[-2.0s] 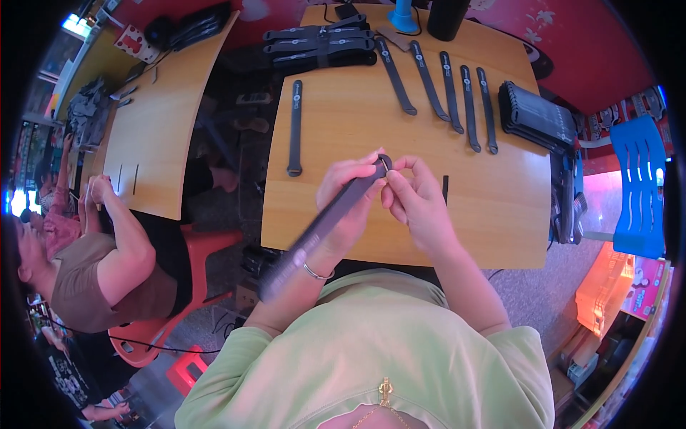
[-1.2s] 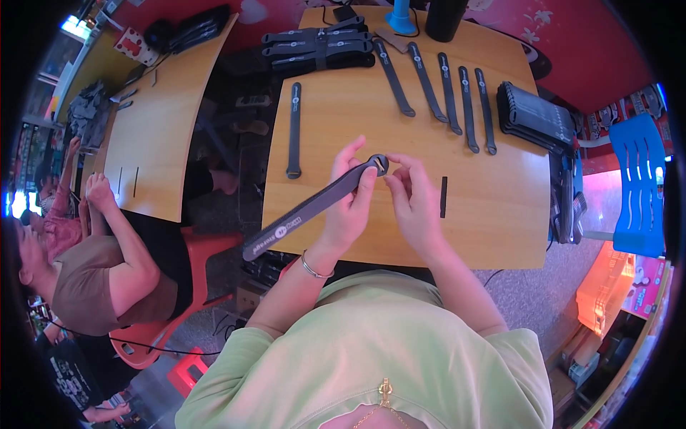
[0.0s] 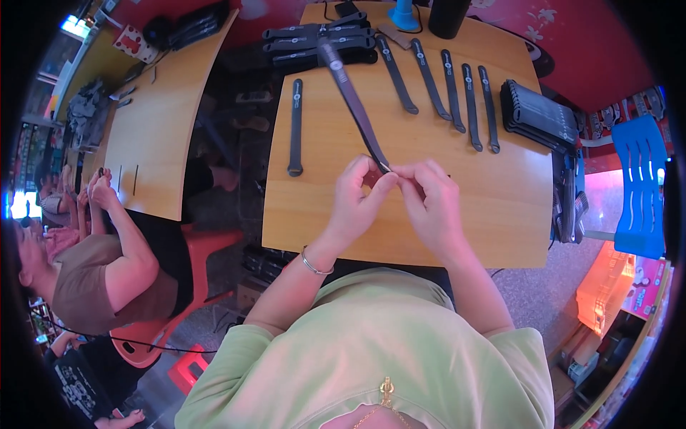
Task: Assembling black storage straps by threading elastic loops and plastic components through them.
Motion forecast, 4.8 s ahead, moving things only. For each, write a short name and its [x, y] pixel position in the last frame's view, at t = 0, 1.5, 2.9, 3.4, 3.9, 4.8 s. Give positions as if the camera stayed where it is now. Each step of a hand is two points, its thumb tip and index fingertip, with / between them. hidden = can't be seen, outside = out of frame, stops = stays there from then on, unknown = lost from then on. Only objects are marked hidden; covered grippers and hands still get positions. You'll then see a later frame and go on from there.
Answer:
black storage strap with white logo: hidden [370, 117] [539, 94] [364, 68] [334, 116] [321, 119]
stack of black storage straps: [356, 109] [370, 180] [372, 236] [274, 116] [276, 109] [268, 95]
thin wooden pick: [387, 169] [427, 189] [547, 165] hidden hidden hidden
left hand: [397, 175]/[388, 175] [377, 182]/[395, 167] [336, 254]/[345, 271] [268, 142]/[297, 156] [265, 130]/[286, 144] [272, 122]/[301, 126]
right hand: [405, 177]/[403, 168] [402, 216]/[411, 162] [572, 108]/[567, 105] [391, 78]/[392, 69] [335, 155]/[337, 132] [344, 133]/[344, 109]

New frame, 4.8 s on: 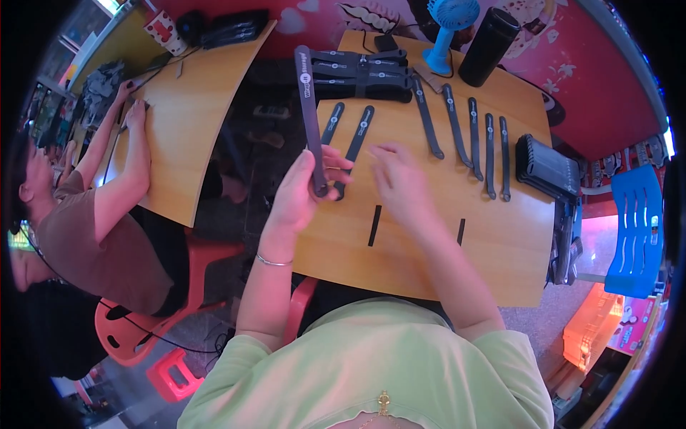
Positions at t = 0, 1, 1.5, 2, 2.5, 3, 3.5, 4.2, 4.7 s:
stack of black storage straps: [310, 120] [369, 172] [365, 180] [362, 187] [346, 228] [358, 217] [356, 219] [361, 227] [353, 214]
thin wooden pick: hidden [436, 234] [439, 233] [440, 233] [430, 229] [427, 221] [424, 215] [425, 214] hidden
left hand: [310, 148]/[337, 156] [417, 211]/[422, 188] [422, 215]/[425, 195] [425, 220]/[427, 200] [422, 223]/[424, 206] [420, 211]/[418, 188] [417, 206]/[412, 184] [421, 210]/[416, 187] [417, 206]/[416, 190]
right hand: [375, 168]/[377, 145] [446, 244]/[451, 238] [449, 242]/[453, 237] [450, 241]/[455, 238] [438, 239]/[442, 234] [435, 230]/[440, 226] [433, 220]/[434, 218] [429, 218]/[427, 214] [444, 217]/[439, 201]

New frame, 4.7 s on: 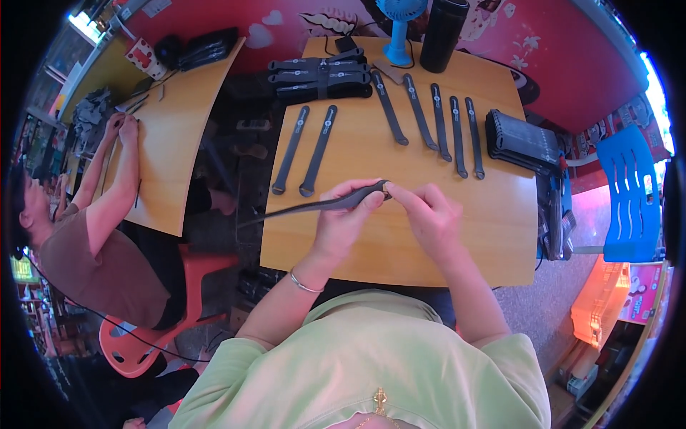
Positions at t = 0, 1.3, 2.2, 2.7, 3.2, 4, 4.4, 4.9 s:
black storage strap with white logo: hidden hidden hidden [388, 184] [387, 183] [440, 175] [461, 156] [483, 137]
stack of black storage straps: [319, 205] [356, 147] [359, 168] [367, 206] [373, 243] [398, 223] [392, 234] [407, 256]
thin wooden pick: hidden hidden [398, 218] hidden hidden hidden [476, 196] hidden
left hand: [380, 191]/[379, 176] [383, 203]/[378, 206] [389, 228]/[381, 231] [393, 238]/[404, 220] [384, 206]/[400, 187] [396, 234]/[410, 236] [381, 254]/[391, 259] [393, 268]/[394, 276]
right hand: [411, 200]/[400, 183] [400, 203]/[398, 192] [402, 198]/[401, 198] [412, 209]/[415, 204] [397, 246]/[400, 217] [441, 171]/[436, 175] [484, 130]/[476, 132] [504, 106]/[501, 111]

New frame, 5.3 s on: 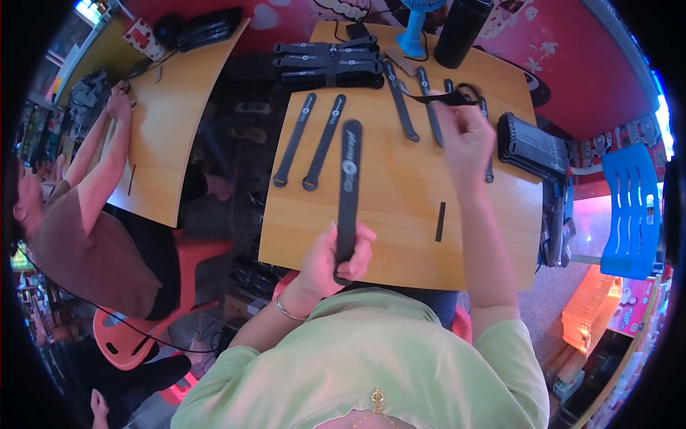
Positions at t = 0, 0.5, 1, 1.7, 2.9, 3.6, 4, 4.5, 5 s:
black storage strap with white logo: [442, 99] [363, 135] stops
stack of black storage straps: [348, 198] [299, 176] [308, 180] [365, 175] [352, 195] [360, 198] [362, 200] stops
left hand: [335, 220]/[375, 237] [295, 188]/[327, 176] [304, 184]/[330, 170] [409, 210]/[406, 178] [415, 201]/[411, 177] [416, 200]/[411, 183] [419, 201]/[411, 190] [416, 200]/[408, 193] [412, 197]/[409, 192]
right hand: [438, 105]/[442, 107] [372, 158]/[364, 150] [379, 154]/[369, 146] [426, 226]/[430, 206] [433, 222]/[439, 218] stops

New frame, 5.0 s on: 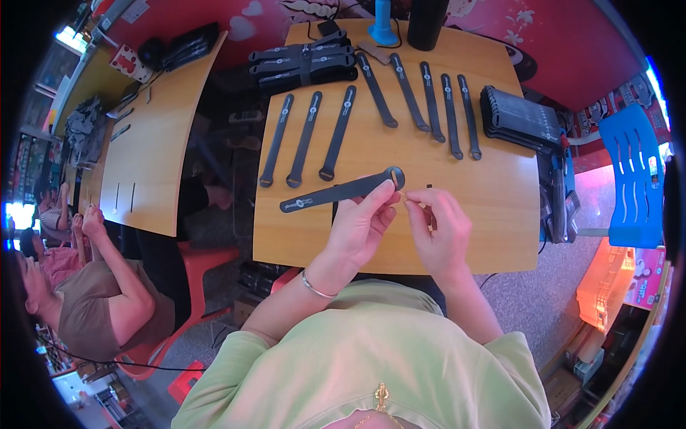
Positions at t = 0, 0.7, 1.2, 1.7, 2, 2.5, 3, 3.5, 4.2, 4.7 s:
stack of black storage straps: [342, 192] [327, 203] [319, 204] [317, 192] [310, 185] [339, 118] [338, 123] [332, 123] [334, 121] [339, 134]
thin wooden pick: [401, 192] [392, 192] [380, 183] hidden hidden hidden hidden hidden hidden hidden
left hand: [389, 182]/[387, 177] [385, 188]/[369, 176] [378, 185]/[364, 178] [378, 182]/[366, 181] [376, 188]/[365, 183] [393, 191]/[382, 176] [382, 198]/[380, 185] [379, 194]/[377, 182] [382, 193]/[380, 181] [382, 199]/[378, 199]
right hand: [413, 201]/[416, 194] [398, 199]/[400, 199] [391, 191]/[399, 177] [406, 196]/[389, 174] [406, 195]/[390, 179] [400, 191]/[397, 178] [392, 201]/[390, 187] [389, 198]/[388, 181] [390, 197]/[389, 182] [403, 197]/[399, 184]

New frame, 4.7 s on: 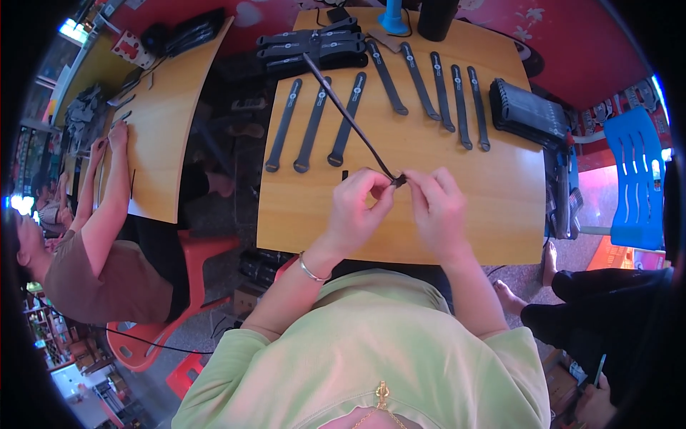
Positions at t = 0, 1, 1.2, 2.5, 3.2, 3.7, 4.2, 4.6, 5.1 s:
black storage strap with white logo: hidden hidden hidden [391, 166] [447, 131] [443, 149] [404, 142] [446, 145] [473, 134]
stack of black storage straps: [349, 119] [386, 150] [369, 158] [382, 215] [389, 201] [373, 210] [377, 198] [376, 210] [365, 213]
left hand: [391, 186]/[388, 185] [399, 209]/[398, 205] [398, 210]/[396, 209] [385, 194]/[400, 178] [387, 226]/[401, 206] [379, 196]/[395, 210] [379, 196]/[394, 203] [373, 214]/[379, 228] [352, 220]/[356, 237]
right hand: [413, 184]/[410, 170] [412, 211]/[415, 189] [407, 205]/[405, 193] [392, 214]/[381, 188] [466, 109]/[445, 114] [474, 129]/[454, 130] [393, 181]/[387, 164] [429, 156]/[412, 156] [475, 132]/[456, 126]

